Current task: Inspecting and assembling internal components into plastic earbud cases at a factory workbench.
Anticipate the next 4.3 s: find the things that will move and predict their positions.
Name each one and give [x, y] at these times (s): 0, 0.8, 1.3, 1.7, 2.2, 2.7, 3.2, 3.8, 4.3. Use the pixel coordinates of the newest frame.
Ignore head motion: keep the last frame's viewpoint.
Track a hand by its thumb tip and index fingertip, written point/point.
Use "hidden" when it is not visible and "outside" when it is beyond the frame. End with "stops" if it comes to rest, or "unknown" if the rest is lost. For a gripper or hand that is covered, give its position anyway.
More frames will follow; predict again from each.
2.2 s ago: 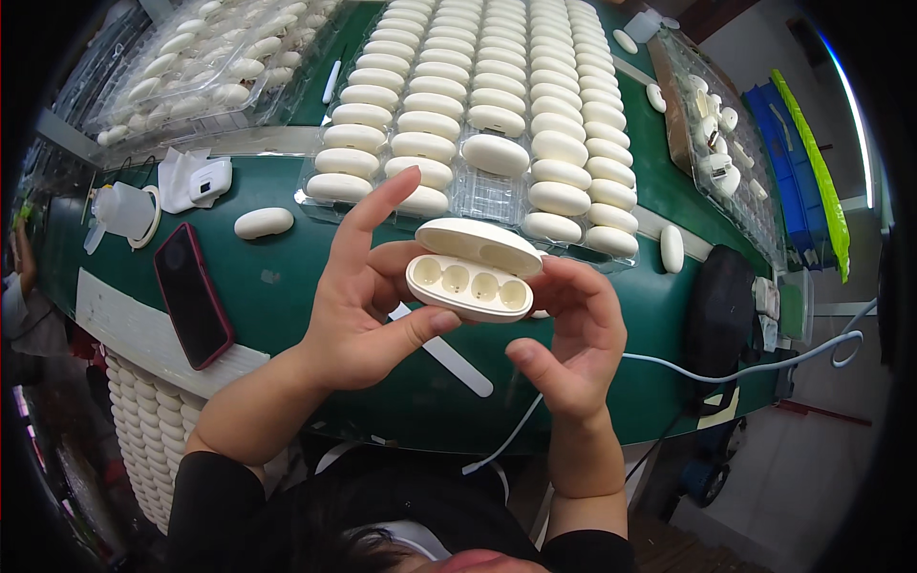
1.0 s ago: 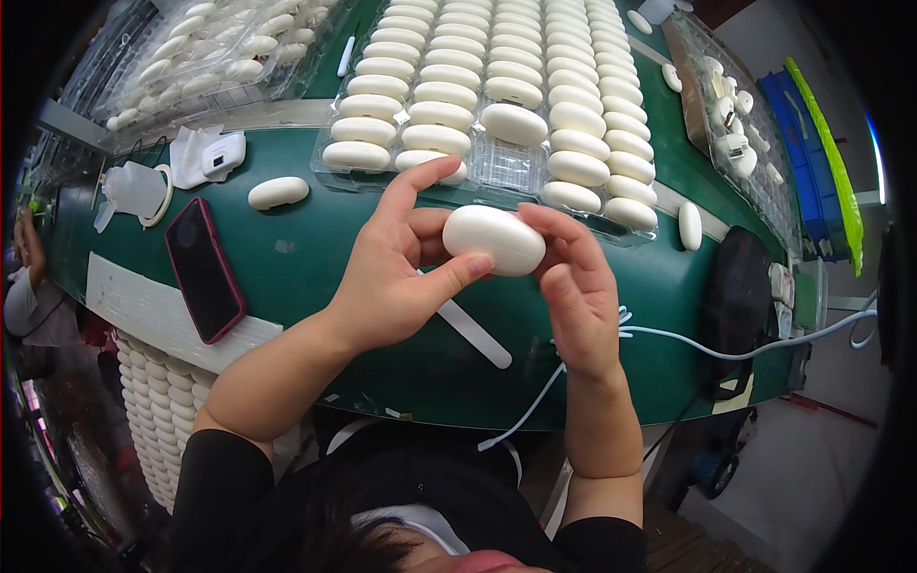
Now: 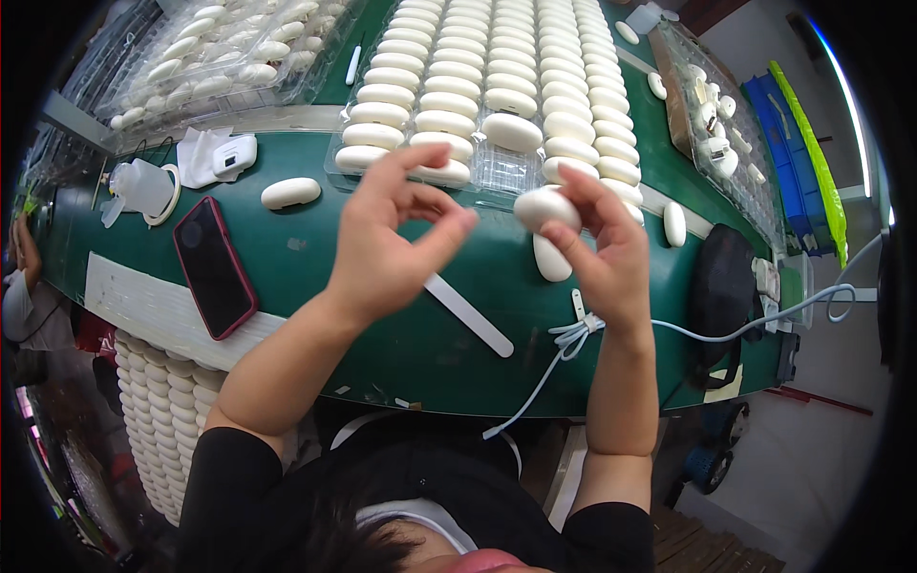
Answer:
white earbud case: [546, 212] [516, 130] [509, 154] stops
white lidded case insert with circuit board: hidden hidden hidden hidden hidden [292, 62] [501, 222] [508, 250] [522, 292]
left hand: [466, 225]/[456, 164] [444, 189]/[447, 183] [470, 222]/[469, 213] [491, 304]/[494, 295] [269, 199]/[228, 181] [341, 137]/[338, 134] [486, 231]/[507, 220] [488, 281]/[500, 238] [486, 314]/[504, 266]
right hand: [541, 225]/[553, 180] [520, 145]/[520, 119] [555, 121]/[556, 114] [308, 91]/[317, 78] [176, 67]/[191, 51] [300, 41]/[302, 59] [528, 249]/[537, 198] [534, 268]/[541, 230] [555, 301]/[559, 256]

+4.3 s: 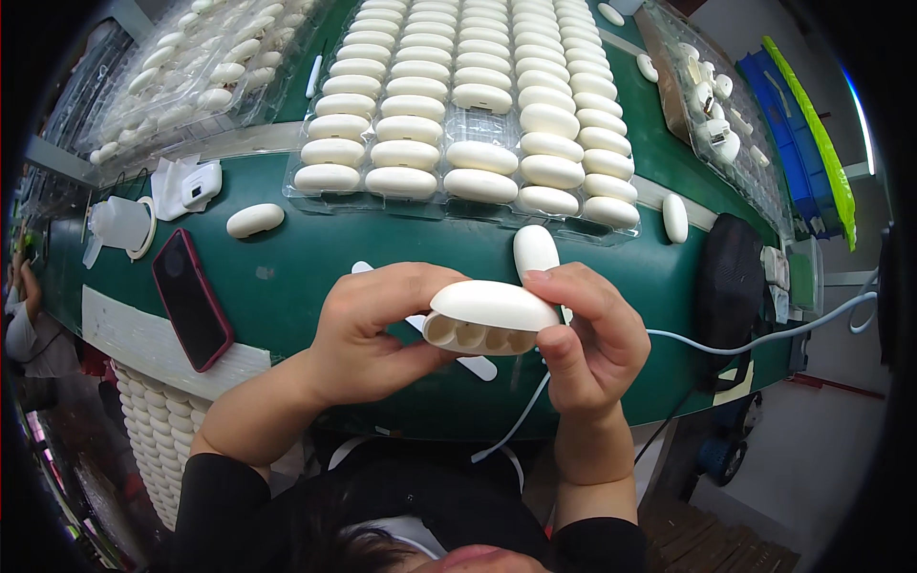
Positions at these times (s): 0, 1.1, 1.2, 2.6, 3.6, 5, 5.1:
white lidded case insert with circuit board: [491, 317] [488, 275] [488, 280] [440, 220] [355, 161] [331, 149] [334, 165]
white-handled metal pick tool: [312, 76] [312, 76] [312, 76] [312, 76] [312, 76] [420, 41] [456, 71]
left hand: [457, 339]/[472, 287] [478, 322]/[483, 292] [479, 327]/[482, 299] [457, 241]/[438, 186] [328, 145]/[347, 117] [365, 169]/[344, 109] [374, 179]/[353, 117]
right hand: [528, 329]/[532, 274] [532, 248]/[511, 235] [524, 252]/[509, 238] [555, 250]/[543, 250] [490, 279]/[500, 262] [434, 43]/[442, 36] [449, 52]/[464, 54]

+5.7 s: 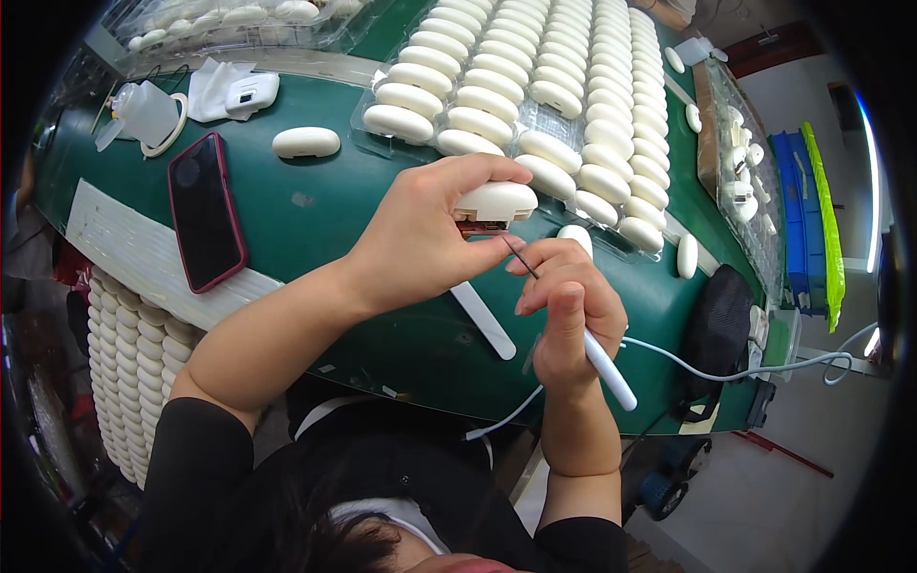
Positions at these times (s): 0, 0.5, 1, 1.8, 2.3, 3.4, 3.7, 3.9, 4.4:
white lidded case insert with circuit board: [494, 206] [498, 211] [499, 214] [501, 216] [502, 220] [505, 220] [505, 222] [508, 224] [504, 213]
white-handled metal pick tool: [595, 351] [582, 338] [577, 339] [579, 337] [574, 338] [579, 338] [573, 342] [572, 343] [589, 357]
left hand: [508, 239]/[523, 177] [503, 239]/[524, 182] [506, 242]/[527, 185] [504, 239]/[527, 188] [507, 244]/[527, 191] [509, 246]/[532, 192] [510, 247]/[531, 194] [510, 246]/[531, 196] [514, 248]/[532, 187]
right hand: [547, 279]/[531, 301] [535, 269]/[525, 288] [529, 265]/[520, 289] [541, 265]/[524, 280] [527, 260]/[515, 275] [541, 260]/[520, 271] [525, 262]/[517, 279] [523, 265]/[514, 281] [562, 277]/[537, 299]

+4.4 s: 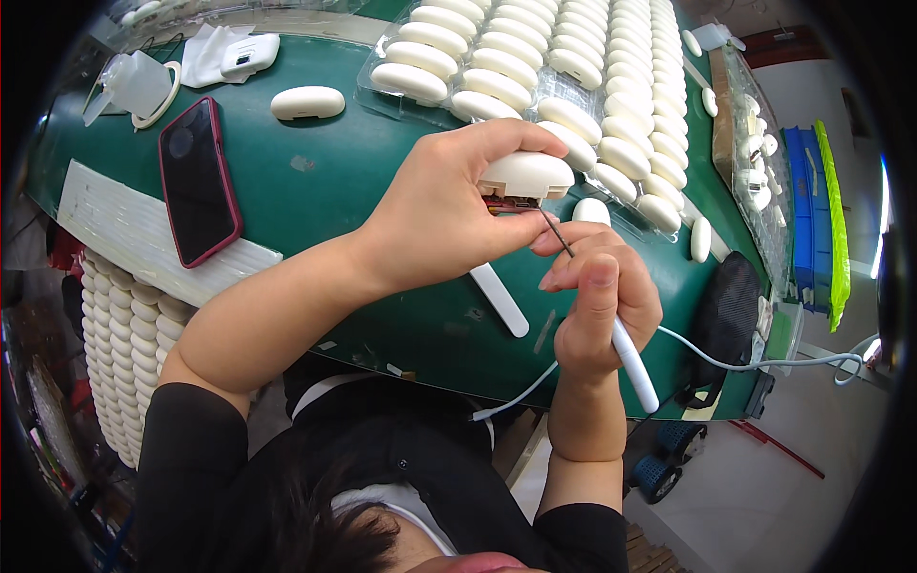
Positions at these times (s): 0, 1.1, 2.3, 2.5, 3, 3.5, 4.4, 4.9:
white lidded case insert with circuit board: [524, 180] [528, 193] outside outside outside [541, 169] [544, 203] [543, 210]
white-handled metal pick tool: [622, 341] [603, 335] [371, 290] [369, 263] stops
white hollow case bottom shell: [308, 103] [308, 103] [308, 103] [308, 103] [493, 120] [600, 226] [577, 228] [566, 229]
left hand: [534, 218]/[556, 155] [534, 220]/[553, 163] [154, 4]/outside [173, 3]/outside outside [535, 170]/[540, 144] [537, 213]/[544, 176] [543, 226]/[541, 189]
right hand: [591, 252]/[559, 275] [546, 246]/[542, 268] [392, 259]/[367, 238] [363, 168]/[336, 138] [479, 147]/[506, 63] [611, 233]/[621, 174] [583, 240]/[586, 183] [562, 239]/[574, 188]

